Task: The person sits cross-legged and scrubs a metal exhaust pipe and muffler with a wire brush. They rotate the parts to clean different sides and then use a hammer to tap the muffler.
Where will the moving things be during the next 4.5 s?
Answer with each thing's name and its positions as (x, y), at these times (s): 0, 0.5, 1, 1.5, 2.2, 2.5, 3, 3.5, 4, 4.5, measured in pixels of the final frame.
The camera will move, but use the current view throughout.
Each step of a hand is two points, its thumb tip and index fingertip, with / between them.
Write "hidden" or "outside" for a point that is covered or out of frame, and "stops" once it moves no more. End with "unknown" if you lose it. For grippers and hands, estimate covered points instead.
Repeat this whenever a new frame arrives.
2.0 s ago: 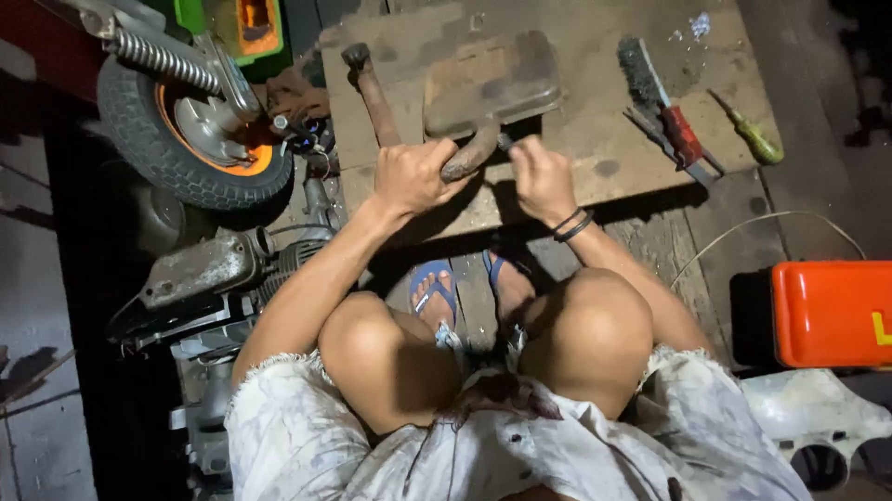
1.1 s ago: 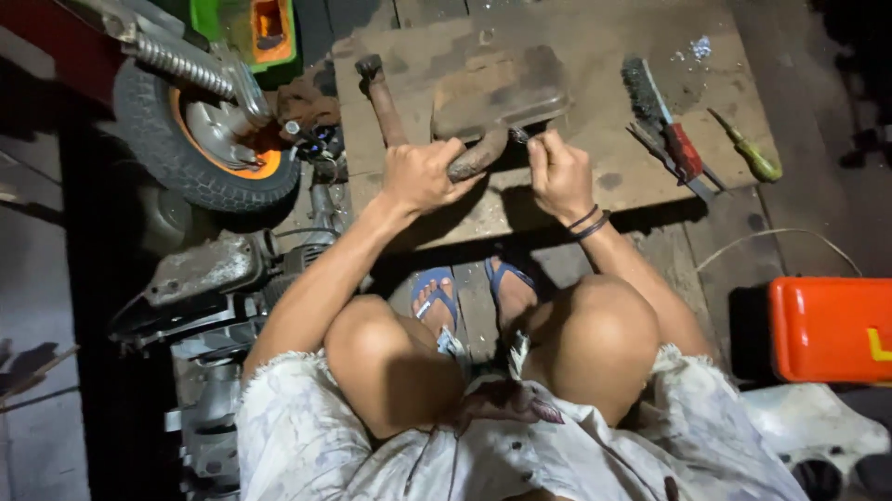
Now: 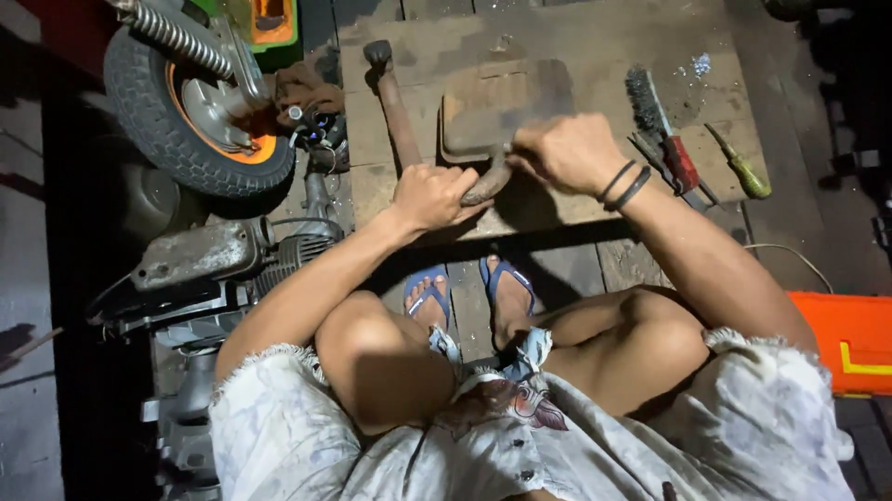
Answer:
small dark metal scrubbing tool: (509, 149) (501, 154) (510, 144) (502, 170) (496, 169) (492, 175) (489, 180) stops
left hand: (489, 201)/(464, 184) (481, 203)/(460, 182) (484, 203)/(454, 184) (481, 217)/(462, 196) (475, 214)/(465, 189) (476, 219)/(463, 192) (477, 220)/(464, 198) (470, 194)/(471, 191) (474, 193)/(473, 190) (466, 186)/(467, 187)
right hand: (520, 160)/(531, 153) (512, 160)/(527, 150) (522, 137)/(536, 125) (514, 165)/(523, 159) (512, 163)/(525, 154) (504, 180)/(514, 173) (504, 183)/(505, 174) (513, 177)/(517, 166) (504, 185)/(515, 176) (507, 182)/(516, 178)

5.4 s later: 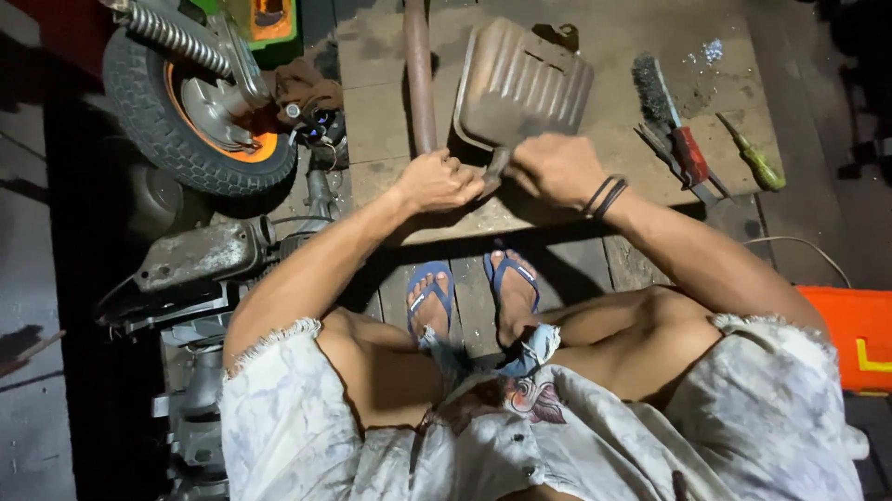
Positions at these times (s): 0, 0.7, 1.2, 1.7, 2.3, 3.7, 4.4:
small dark metal scrubbing tool: (496, 174) hidden hidden hidden hidden hidden (508, 159)
left hand: (471, 179)/(469, 178) (472, 185)/(468, 185) (473, 184)/(473, 182) (478, 185)/(479, 181) (485, 187)/(488, 183) stops
right hand: (513, 167)/(529, 164) (517, 149)/(529, 145) (521, 154)/(525, 149) (511, 162)/(515, 159) (515, 163)/(523, 165) (526, 155)/(534, 162) (523, 168)/(538, 161)

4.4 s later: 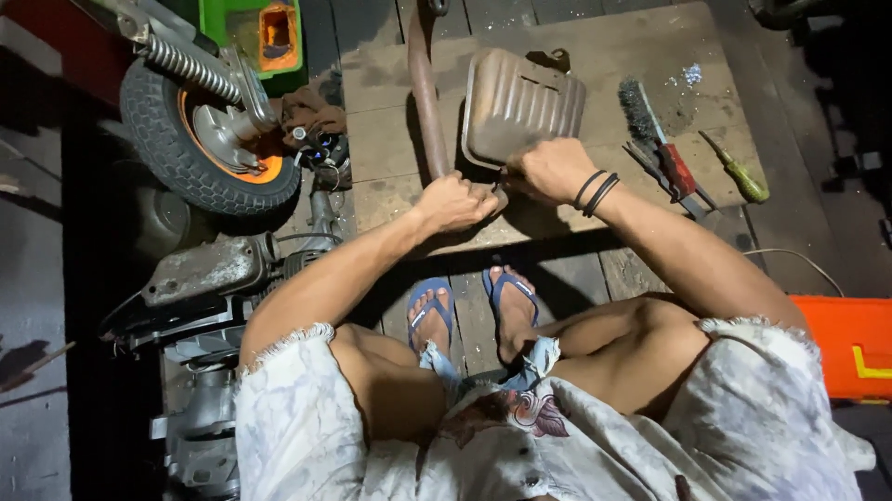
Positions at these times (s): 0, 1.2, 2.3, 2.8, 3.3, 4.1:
small dark metal scrubbing tool: (503, 173) (503, 171) hidden hidden hidden (525, 157)
right hand: (518, 181)/(532, 174) (517, 159)/(523, 161) (512, 161)/(517, 160) (519, 155)/(528, 161) (539, 131)/(553, 122) (538, 160)/(549, 153)

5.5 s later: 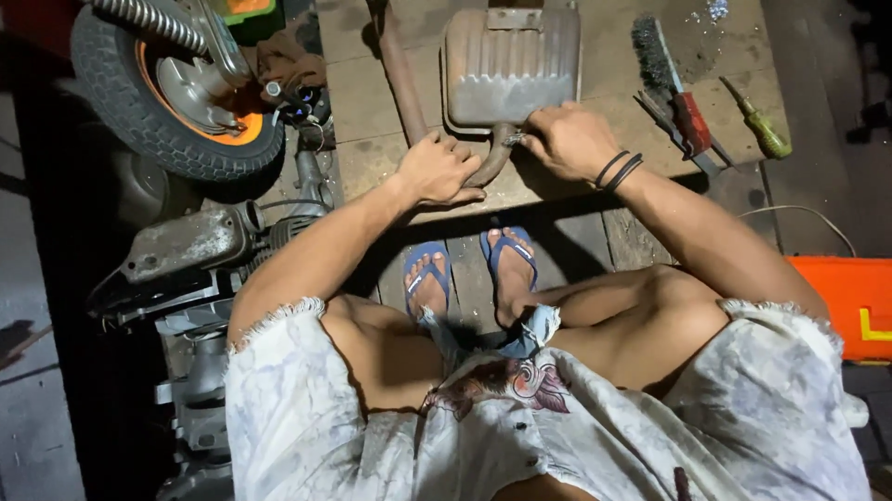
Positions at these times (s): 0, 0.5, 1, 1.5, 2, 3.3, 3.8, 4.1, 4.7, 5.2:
rusty muffler with curved exhaust pipe: (510, 70) (511, 69) (514, 68) (512, 72) (511, 75) (509, 70) (507, 70) (519, 56) (531, 49) (531, 49)
small dark metal scrubbing tool: (514, 139) (506, 149) (503, 153) hidden hidden (524, 112) (526, 102) (532, 91) (524, 111) (507, 115)
left hand: (484, 192)/(467, 162) (486, 195)/(463, 168) (483, 194)/(463, 168) (481, 199)/(463, 169) (479, 199)/(462, 168) (449, 131)/(430, 102) (427, 130)/(397, 105) (442, 70)/(394, 45) (447, 38)/(412, 13) (449, 38)/(429, 13)
right hand: (529, 140)/(541, 132) (518, 159)/(515, 141) (516, 163)/(511, 145) (523, 136)/(535, 143) (516, 122)/(522, 123) (539, 109)/(545, 106) (538, 104)/(547, 104) (544, 97)/(556, 102) (539, 114)/(559, 110) (528, 119)/(534, 106)

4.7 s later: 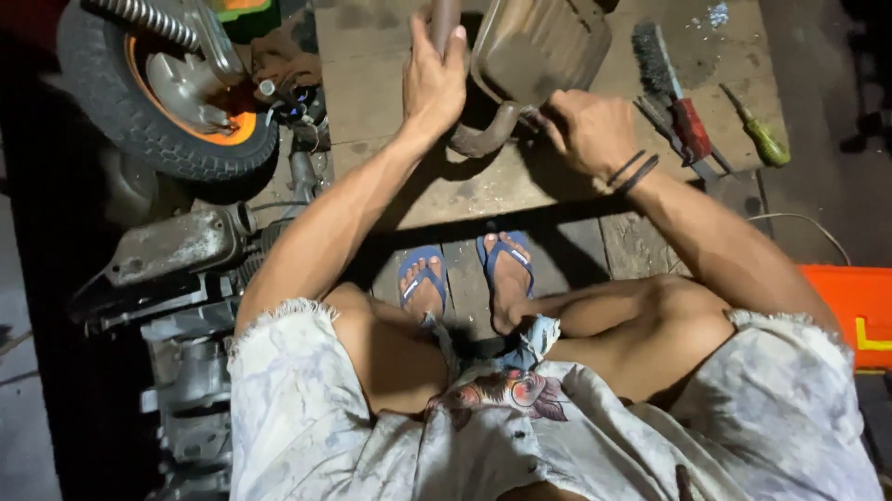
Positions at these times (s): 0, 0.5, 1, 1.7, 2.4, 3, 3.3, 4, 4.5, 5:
left hand: (456, 36)/(421, 10) (458, 36)/(438, 10) (455, 39)/(436, 17) (455, 44)/(434, 19) (453, 47)/(438, 24) (465, 43)/(446, 19) stops
right hand: (545, 116)/(565, 113) (534, 120)/(540, 108) (537, 114)/(547, 107) (537, 116)/(537, 109) (535, 116)/(535, 116) (527, 108)/(523, 100) (529, 111)/(524, 104) (523, 119)/(511, 110) (535, 112)/(536, 104) (541, 122)/(538, 107)

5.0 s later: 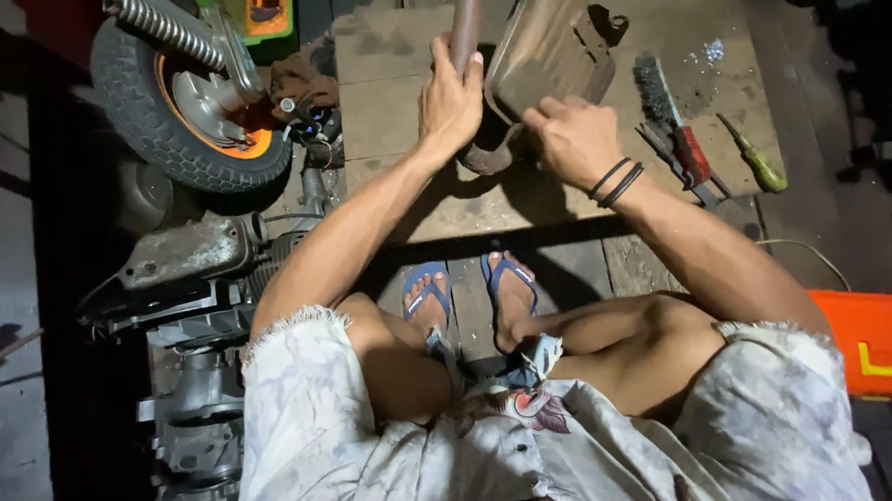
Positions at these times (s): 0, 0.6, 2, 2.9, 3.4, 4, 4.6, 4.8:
small dark metal scrubbing tool: hidden hidden (503, 149) (500, 149) (521, 129) (504, 150) (511, 133) (525, 111)
left hand: (472, 61)/(455, 41) (472, 58)/(449, 40) (467, 59)/(449, 39) (467, 62)/(444, 42) (466, 60)/(439, 37) (458, 61)/(441, 44) (458, 60)/(437, 40) (455, 61)/(428, 39)
right hand: (547, 135)/(544, 121) (538, 118)/(541, 113) (522, 146)/(537, 140) (516, 142)/(530, 142) (537, 134)/(546, 124) (529, 142)/(538, 138) (528, 135)/(541, 128) (540, 123)/(553, 116)

